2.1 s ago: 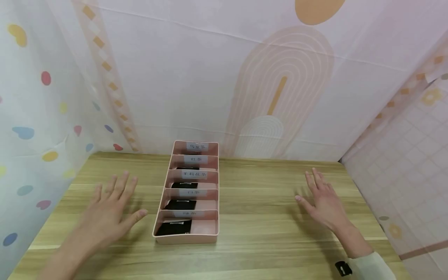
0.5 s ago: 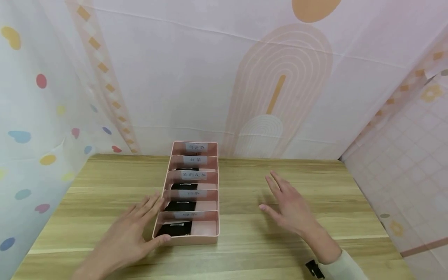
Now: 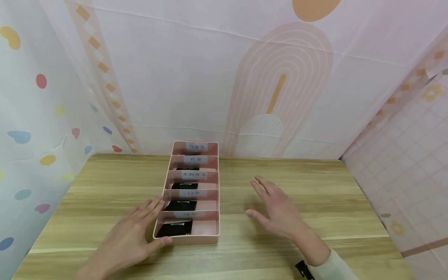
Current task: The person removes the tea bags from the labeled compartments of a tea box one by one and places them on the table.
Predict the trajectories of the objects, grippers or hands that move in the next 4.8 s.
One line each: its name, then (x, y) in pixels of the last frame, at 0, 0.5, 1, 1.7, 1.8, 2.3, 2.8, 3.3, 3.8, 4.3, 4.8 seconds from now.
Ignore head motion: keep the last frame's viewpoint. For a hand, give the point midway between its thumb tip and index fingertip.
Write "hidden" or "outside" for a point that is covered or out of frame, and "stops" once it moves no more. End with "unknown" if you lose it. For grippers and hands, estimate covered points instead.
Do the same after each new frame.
black tea packet with green label: (175, 229) (175, 229) (175, 229) (175, 229) (175, 229) (170, 230) (171, 234) (180, 223) (195, 203) (214, 181) (232, 172)
right hand: (238, 193) (218, 200) (193, 214) (170, 232) (169, 233) (169, 238) (170, 234) (176, 216) (191, 194) (213, 174) (230, 164)

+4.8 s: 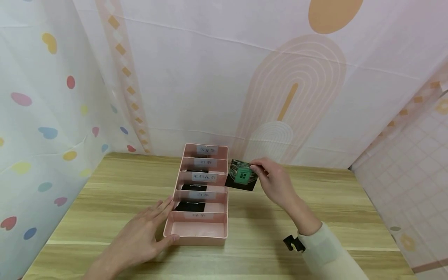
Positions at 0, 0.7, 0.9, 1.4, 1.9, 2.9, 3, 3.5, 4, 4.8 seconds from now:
black tea packet with green label: (242, 175) (250, 181) (249, 185) (249, 193) stops
right hand: (240, 167) (246, 172) (245, 176) (242, 182) (243, 184) (246, 173) (245, 172) (239, 171) (220, 183) (194, 201)

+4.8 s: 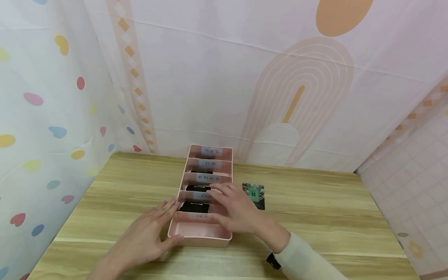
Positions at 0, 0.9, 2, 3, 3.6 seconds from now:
black and white tea packet: (194, 208) (194, 208) (193, 209) (200, 202) (208, 191)
right hand: (198, 201) (186, 209) (188, 215) (196, 195) (205, 184)

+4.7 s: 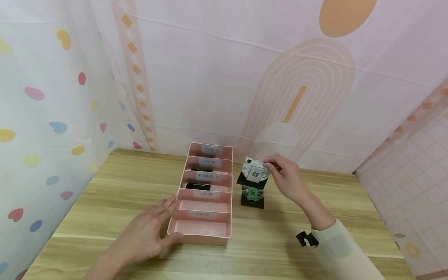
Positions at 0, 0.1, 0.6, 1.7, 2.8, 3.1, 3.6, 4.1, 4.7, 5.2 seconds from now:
black and white tea packet: (254, 173) (257, 173) (273, 174) (282, 186) (281, 197) stops
right hand: (253, 165) (256, 165) (271, 165) (278, 177) (274, 186) (273, 187) (273, 187) (274, 184) (277, 176) (275, 172)

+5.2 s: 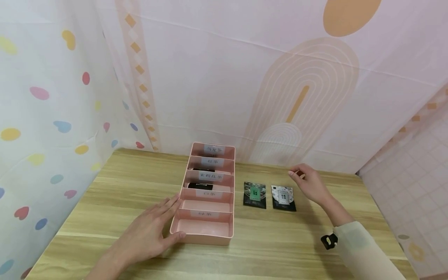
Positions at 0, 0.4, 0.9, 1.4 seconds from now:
right hand: (278, 172) (271, 170) (257, 169) (240, 171)

